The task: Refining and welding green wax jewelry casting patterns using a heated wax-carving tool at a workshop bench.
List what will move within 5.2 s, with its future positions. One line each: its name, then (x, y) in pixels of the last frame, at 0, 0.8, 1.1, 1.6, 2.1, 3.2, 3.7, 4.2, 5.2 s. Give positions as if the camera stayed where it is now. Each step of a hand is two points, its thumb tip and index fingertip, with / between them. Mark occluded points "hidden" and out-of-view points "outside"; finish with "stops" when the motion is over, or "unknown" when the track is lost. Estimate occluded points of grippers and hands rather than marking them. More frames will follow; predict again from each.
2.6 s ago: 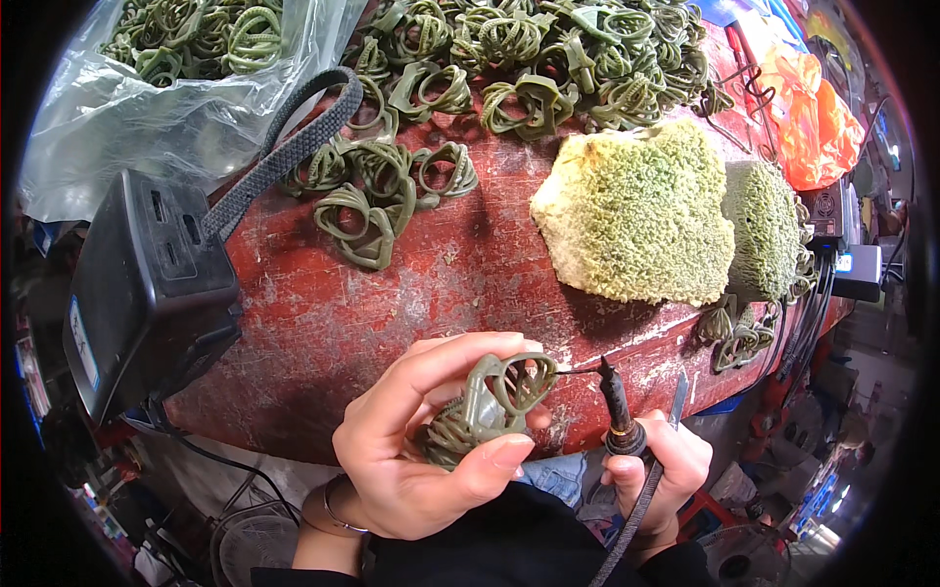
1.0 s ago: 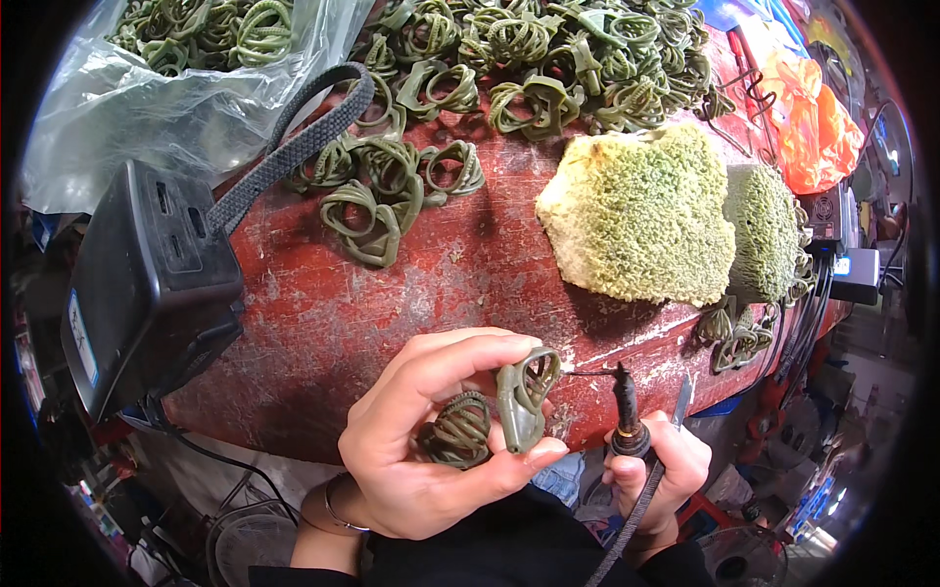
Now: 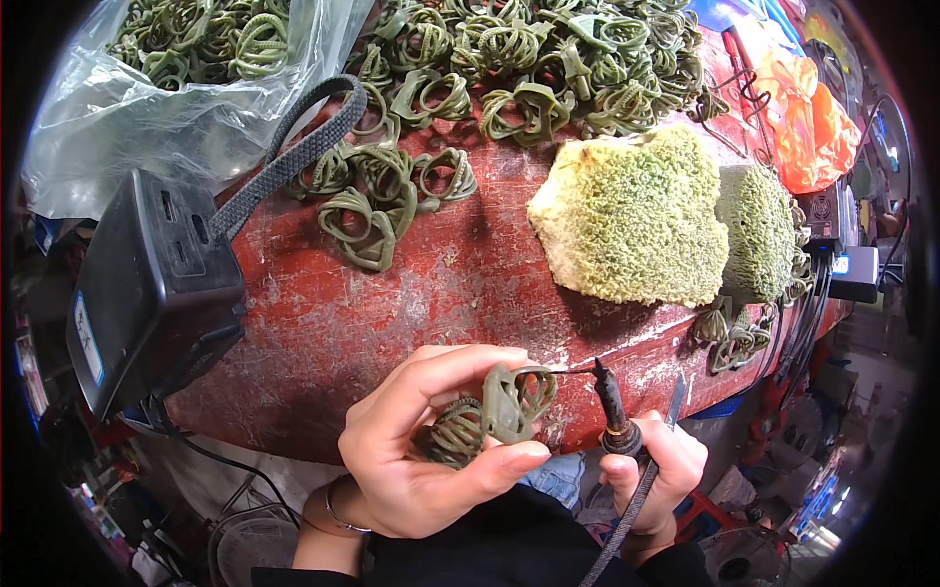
black heated wax pen: (615, 421) (617, 422) (618, 423) (619, 425) (635, 427) (608, 430) stops
left hand: (544, 451)/(479, 348) (535, 451)/(494, 351) (535, 456)/(493, 347) (534, 454)/(473, 341) (541, 452)/(479, 345) (529, 442)/(499, 347) stops

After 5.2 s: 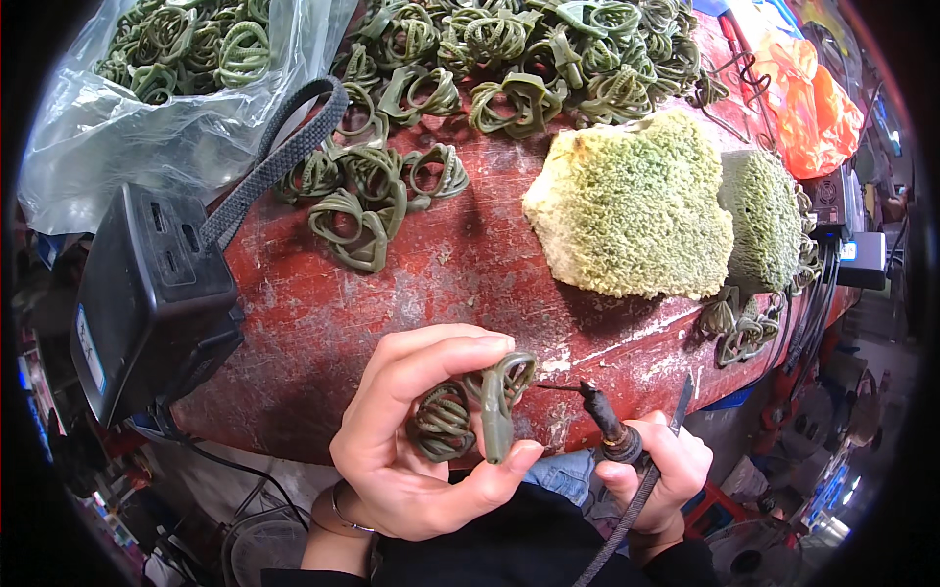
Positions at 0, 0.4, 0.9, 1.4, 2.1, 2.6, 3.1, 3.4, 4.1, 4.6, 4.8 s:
green wax ring pattern with looped bands: (499, 399) (504, 399) (503, 403) (504, 401) (504, 401) (509, 399) (539, 420) (549, 432) (563, 454) (537, 452) (535, 429)
green coiled wax ring pattern: (441, 421) (443, 421) (441, 423) (441, 422) (442, 423) (444, 426) (459, 441) (473, 453) (473, 466) (467, 475) (474, 465)
black heated wax pen: (613, 430) (612, 429) (612, 427) (614, 429) (610, 427) (622, 426) (645, 438) (682, 469) (695, 407) (650, 401) (648, 416)
long gray metal file with blade tip: (648, 480) (648, 480) (647, 480) (648, 479) (646, 479) (651, 479) (649, 498) (634, 527) (664, 505) (635, 507) (625, 503)
left hand: (531, 444)/(492, 343) (534, 443)/(497, 343) (535, 446)/(498, 345) (535, 445)/(499, 346) (534, 445)/(496, 345) (545, 448)/(496, 352) (537, 422)/(517, 383) (527, 423)/(519, 403) (533, 448)/(566, 402) (558, 486)/(565, 402) (557, 469)/(552, 381)

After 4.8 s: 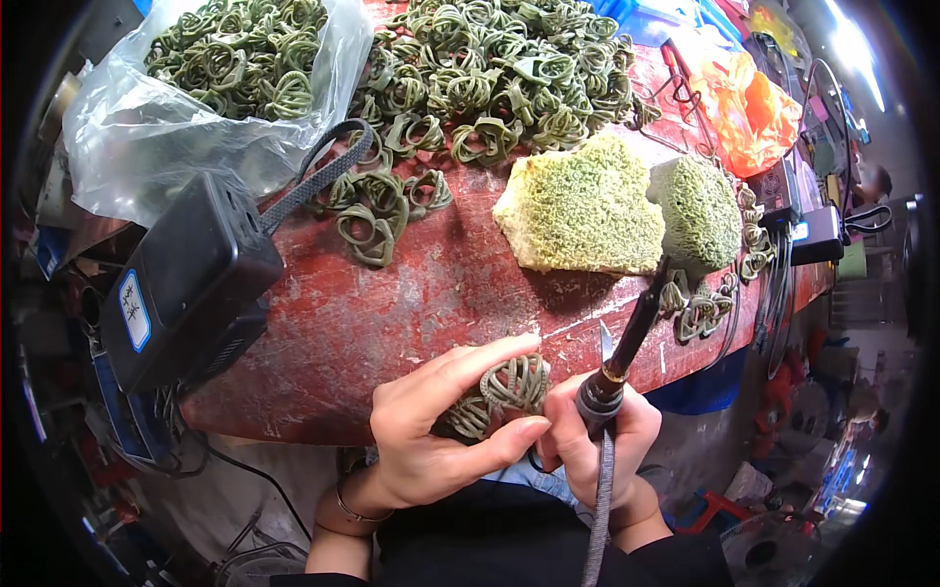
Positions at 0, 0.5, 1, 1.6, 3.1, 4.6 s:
green wax ring pattern with looped bands: (515, 384) (505, 357) (492, 345) stops
green coiled wax ring pattern: (467, 420) (461, 401) (454, 391) stops
black heated wax pen: (613, 374) (611, 396) (590, 407) (585, 407) (587, 406) (594, 406)
long gray metal file with blade tip: (607, 455) (631, 455) (627, 450) stops
left hand: (539, 423)/(524, 340) (527, 391)/(509, 319) (516, 374)/(492, 311) (513, 374)/(491, 311) (503, 372)/(486, 301) (510, 372)/(485, 305)
right hand: (539, 405)/(545, 404) (565, 430)/(594, 397) (560, 433)/(594, 405) (553, 433)/(594, 405) (557, 433)/(596, 399) (555, 436)/(596, 396)

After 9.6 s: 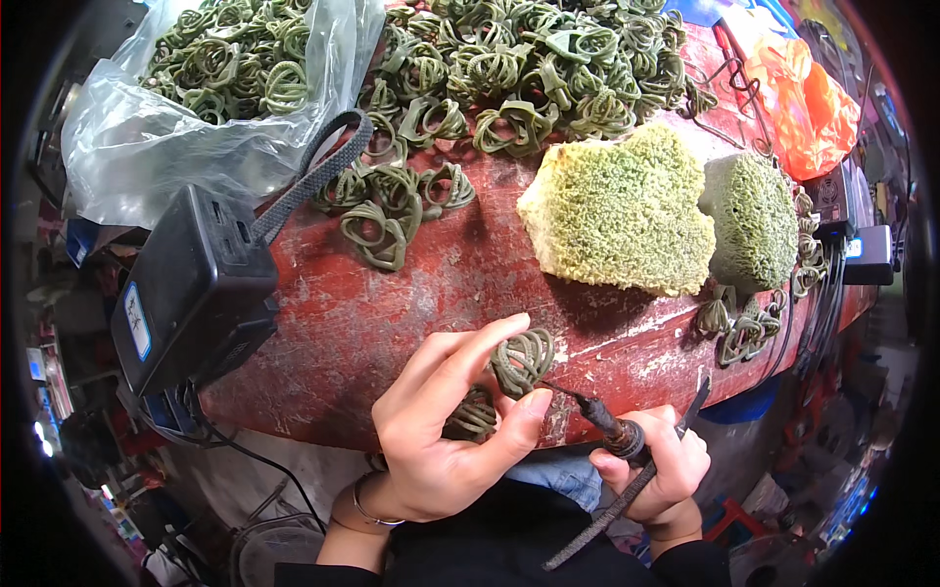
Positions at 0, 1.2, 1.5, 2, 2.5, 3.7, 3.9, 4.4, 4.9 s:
black heated wax pen: (613, 430) (605, 425) (605, 426) (606, 427) (606, 428) (609, 426) (613, 424) (667, 398) (612, 426)
long gray metal file with blade tip: (642, 478) (637, 477) (637, 477) (638, 477) (639, 476) (640, 477) (641, 477) (663, 472) (646, 478)
left hand: (538, 395)/(519, 318) (536, 391)/(512, 316) (537, 393)/(514, 319) (537, 393)/(513, 318) (539, 392)/(512, 320) (538, 391)/(515, 317) (538, 391)/(516, 317) (537, 391)/(511, 324) (525, 386)/(497, 316)

